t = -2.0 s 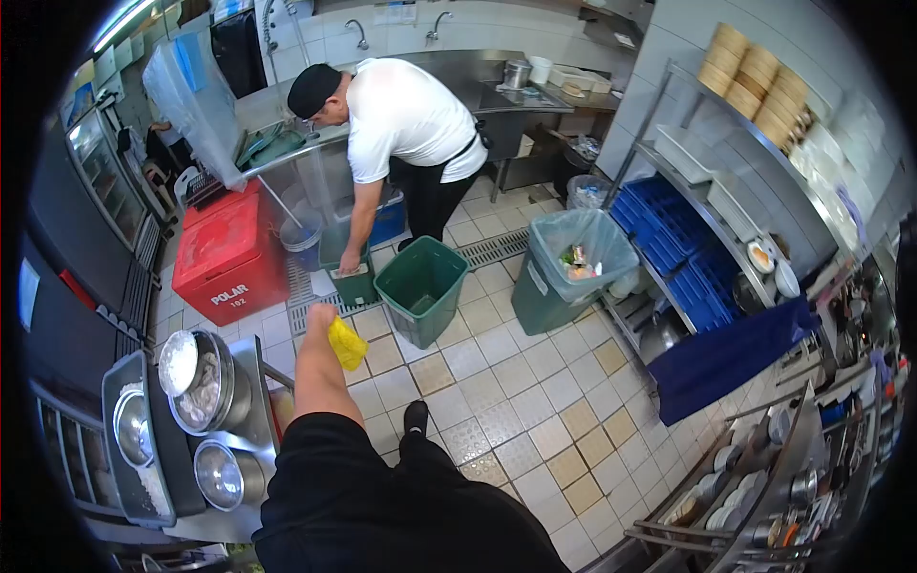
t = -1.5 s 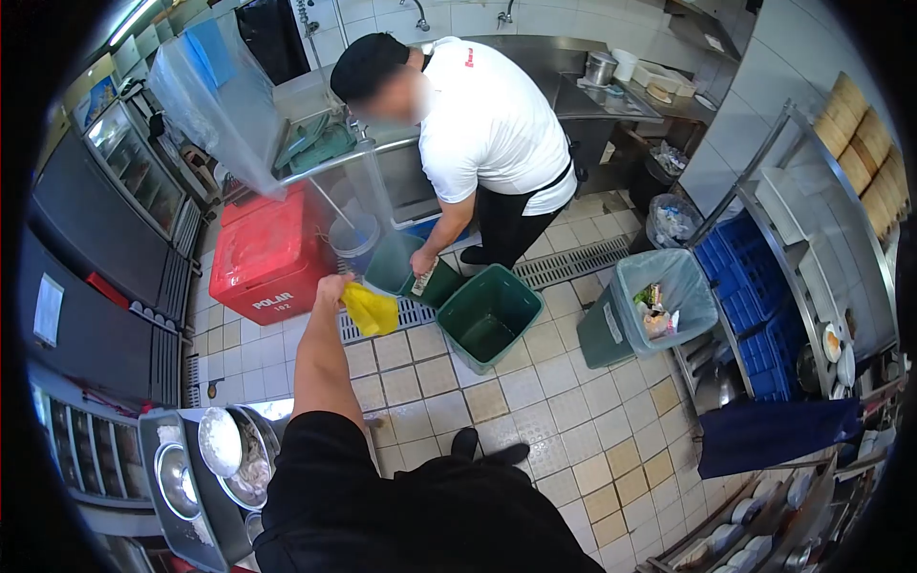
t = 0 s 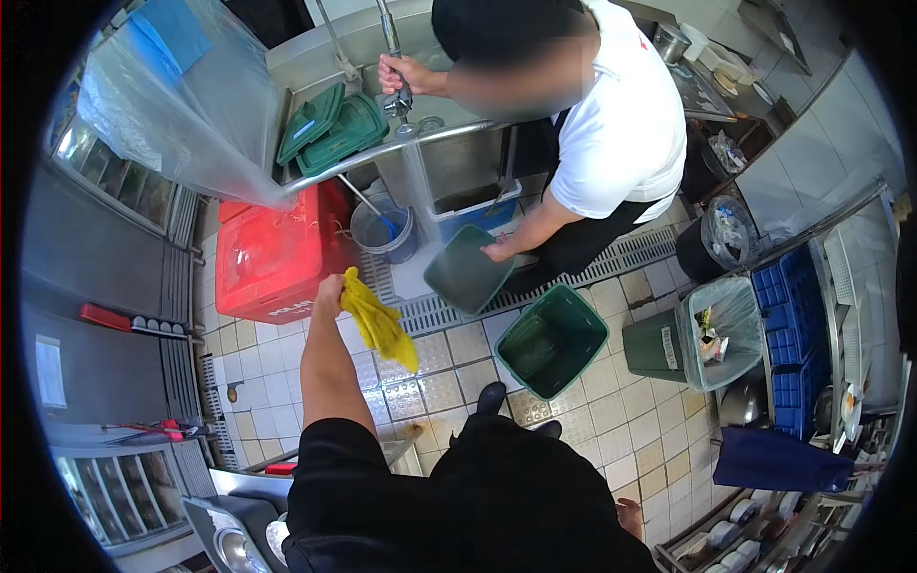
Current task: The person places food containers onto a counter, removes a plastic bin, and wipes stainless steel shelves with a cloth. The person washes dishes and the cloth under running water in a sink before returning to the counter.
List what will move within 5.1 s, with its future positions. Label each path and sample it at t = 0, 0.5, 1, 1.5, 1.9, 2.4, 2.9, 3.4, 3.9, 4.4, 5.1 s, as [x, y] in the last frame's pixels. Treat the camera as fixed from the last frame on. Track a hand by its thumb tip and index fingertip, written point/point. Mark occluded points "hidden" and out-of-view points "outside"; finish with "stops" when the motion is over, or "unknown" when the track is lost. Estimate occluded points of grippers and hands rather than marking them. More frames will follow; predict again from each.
yellow cloth: [378, 321] [387, 261] [434, 235] [437, 220] [439, 235] [434, 224] [434, 231] [425, 224] stops
left hand: [348, 280]/[355, 280] [373, 237]/[376, 246] [408, 189]/[410, 195] [416, 176]/[416, 183] [418, 186]/[415, 192] [418, 183]/[417, 186] [418, 183]/[407, 192] [408, 182]/[403, 191] [403, 183]/[402, 189] [405, 178]/[402, 188] [404, 178]/[408, 186]
right hand: [619, 508]/[622, 499] [618, 507]/[619, 499] [609, 527]/[612, 522] [588, 556]/[588, 552] [592, 551]/[593, 547] [593, 555]/[596, 551] [597, 552]/[601, 547] stops

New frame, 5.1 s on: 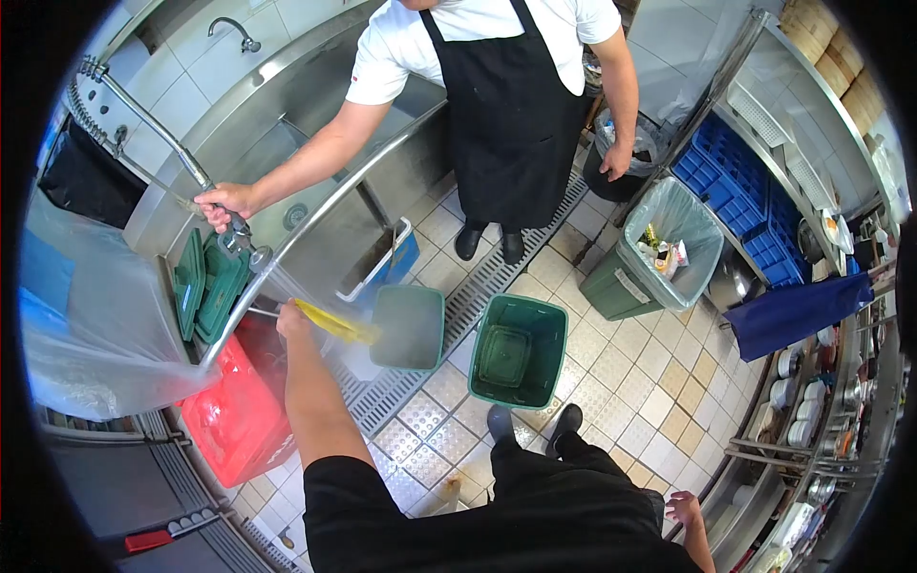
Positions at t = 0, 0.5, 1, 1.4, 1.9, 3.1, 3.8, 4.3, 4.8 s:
yellow cloth: [334, 322] [334, 322] [334, 323] [335, 326] [336, 324] [334, 314] [310, 336] [285, 413] [300, 446]
left hand: [291, 297]/[299, 302] [290, 298]/[291, 302] [289, 298]/[289, 301] [291, 303]/[294, 305] [288, 301]/[293, 300] [286, 287]/[286, 289] [261, 310]/[262, 316] [204, 385]/[204, 379] [248, 422]/[251, 418]
right hand: [673, 503]/[674, 497] [677, 500]/[676, 494] [679, 498]/[680, 490] [679, 499]/[682, 488] [680, 498]/[683, 487] [675, 511]/[680, 498] [681, 470]/[677, 466] [594, 397]/[598, 393] [303, 431]/[292, 415]

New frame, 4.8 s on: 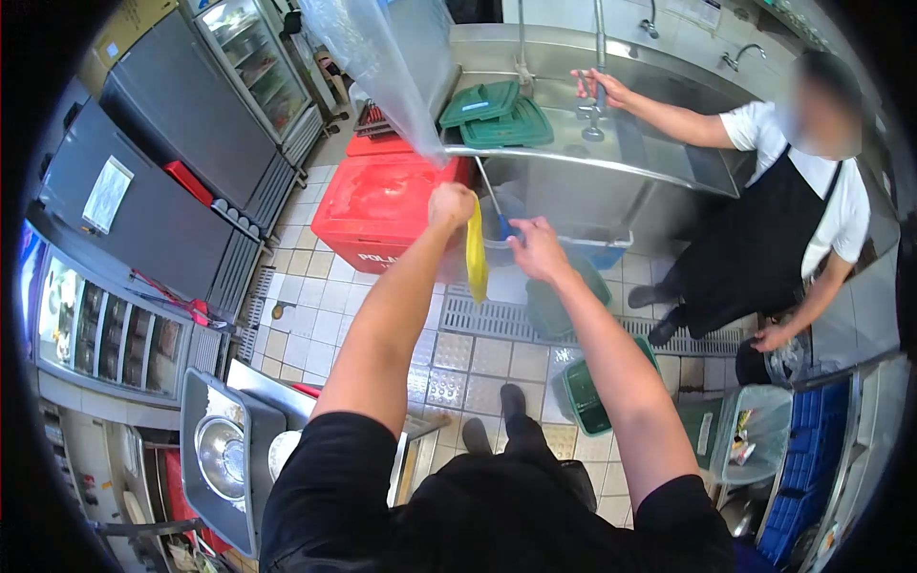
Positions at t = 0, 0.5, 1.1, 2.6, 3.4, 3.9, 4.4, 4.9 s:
yellow cloth: [476, 251] [473, 223] [459, 181] [721, 364] [766, 400] [794, 334] [851, 201] [802, 152]
left hand: [471, 196]/[470, 198] [456, 181]/[461, 185] [451, 138]/[452, 146] [740, 301]/[737, 305] [783, 379]/[779, 378] [807, 318]/[806, 317] [867, 154]/[863, 153] [819, 128]/[814, 127]
right hand: [516, 240]/[517, 226] [466, 204]/[464, 192] [499, 183]/[506, 173] [626, 550]/[628, 548] [715, 522]/[715, 520] [753, 475]/[752, 475] [838, 319]/[838, 317] [805, 137]/[805, 138]

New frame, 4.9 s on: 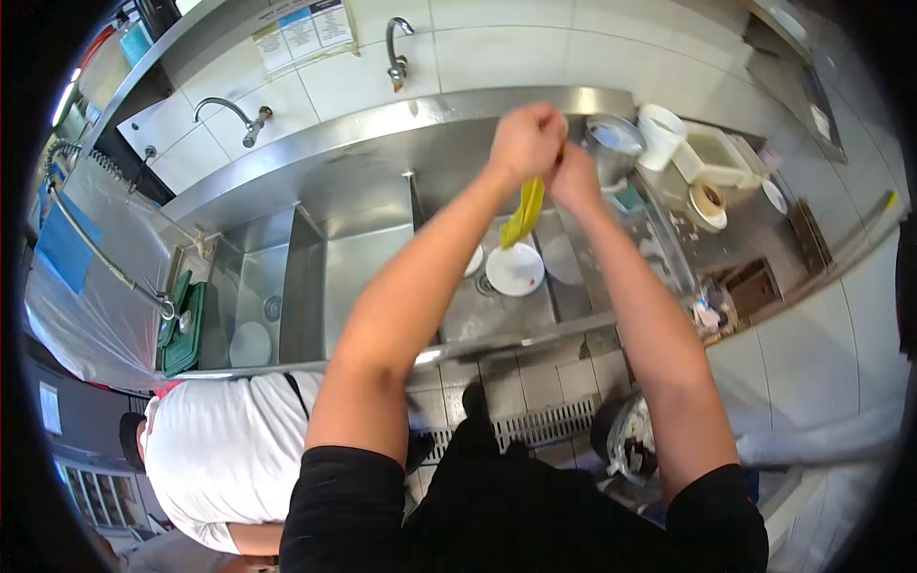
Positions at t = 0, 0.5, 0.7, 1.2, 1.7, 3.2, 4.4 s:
yellow cloth: [524, 209] [473, 187] [468, 169] [466, 184] [484, 221] [502, 268] [485, 254]
left hand: [563, 122]/[554, 124] [407, 93]/[389, 85] [408, 112]/[393, 116] [468, 183]/[473, 188] [481, 211]/[488, 211] [520, 268]/[518, 267] [481, 240]/[491, 240]
right hand: [542, 157]/[552, 154] [485, 165]/[489, 165] [472, 150]/[473, 154] [468, 200]/[464, 193] [479, 238]/[478, 233] [517, 266]/[500, 238] [488, 235]/[489, 240]

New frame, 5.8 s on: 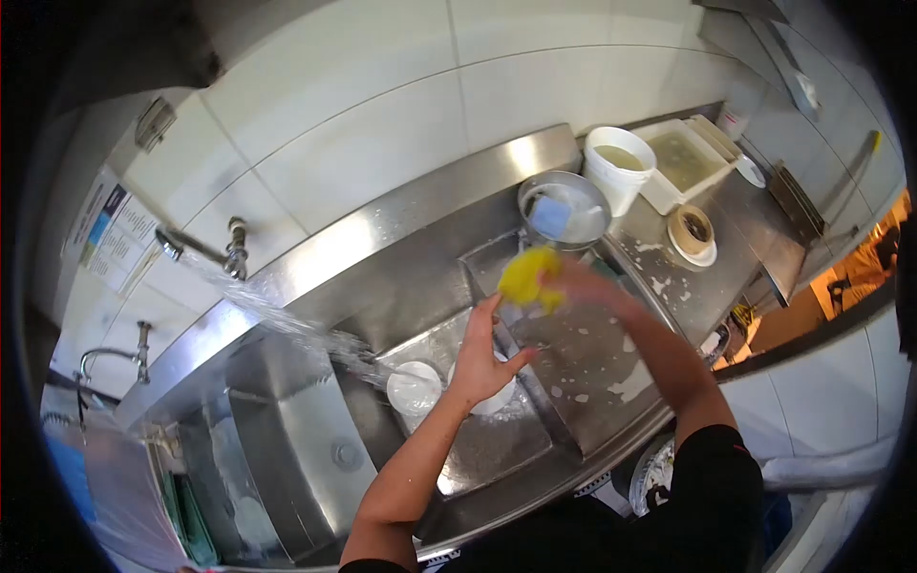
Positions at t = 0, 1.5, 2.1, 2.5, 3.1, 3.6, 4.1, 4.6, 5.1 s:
yellow cloth: [530, 278] [434, 410] [429, 392] [446, 403] [417, 414] [448, 414] [440, 392] [428, 401] [473, 426]
left hand: [528, 346]/[503, 299] [468, 398]/[462, 394] [431, 377]/[436, 381] [412, 385]/[423, 392] [434, 385]/[433, 388] [423, 391]/[423, 391] [449, 394]/[443, 392] [399, 394]/[411, 388] [457, 391]/[462, 400]
right hand: [539, 274]/[532, 270] [448, 396]/[439, 399] [437, 377]/[425, 385] [435, 388]/[426, 394] [446, 381]/[431, 387] [445, 388]/[438, 398] [444, 385]/[434, 393] [445, 381]/[429, 390] [467, 390]/[457, 403]

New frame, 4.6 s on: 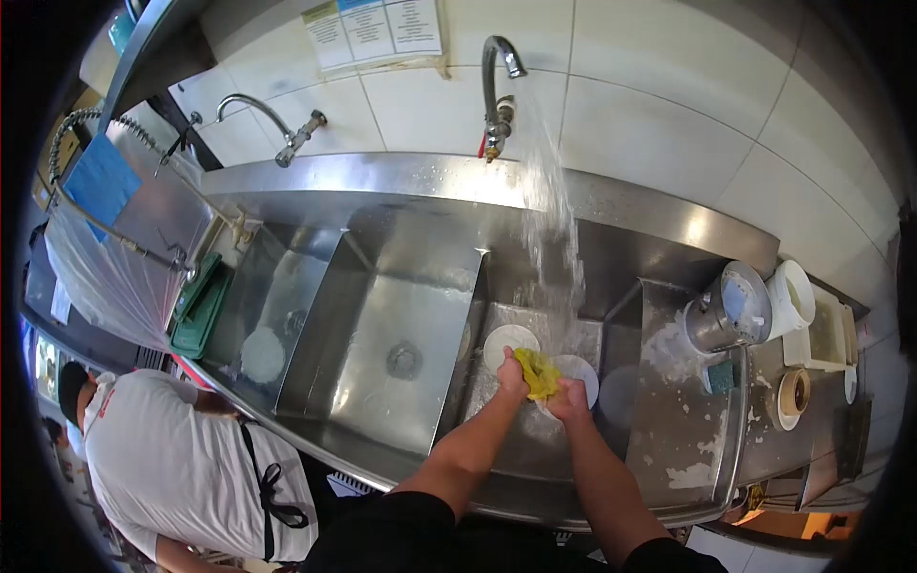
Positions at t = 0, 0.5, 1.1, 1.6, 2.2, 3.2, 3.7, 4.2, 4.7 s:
yellow cloth: [536, 372] [560, 420] [727, 317] [748, 293] [570, 384] [550, 398] [557, 399] [555, 379] [563, 399]
left hand: [514, 348]/[526, 351] [573, 382]/[566, 393] [565, 431]/[555, 439] [579, 409]/[575, 419] [566, 407]/[558, 398] [555, 385]/[552, 386] [550, 403]/[555, 403] [570, 408]/[566, 405] [560, 372]/[553, 372]
right hand: [568, 367]/[547, 365] [581, 388]/[565, 392] [729, 310]/[733, 306] [766, 276]/[759, 279] [568, 373]/[551, 371] [564, 384]/[550, 377] [581, 379]/[575, 373] [559, 390]/[540, 382] [574, 377]/[557, 373]

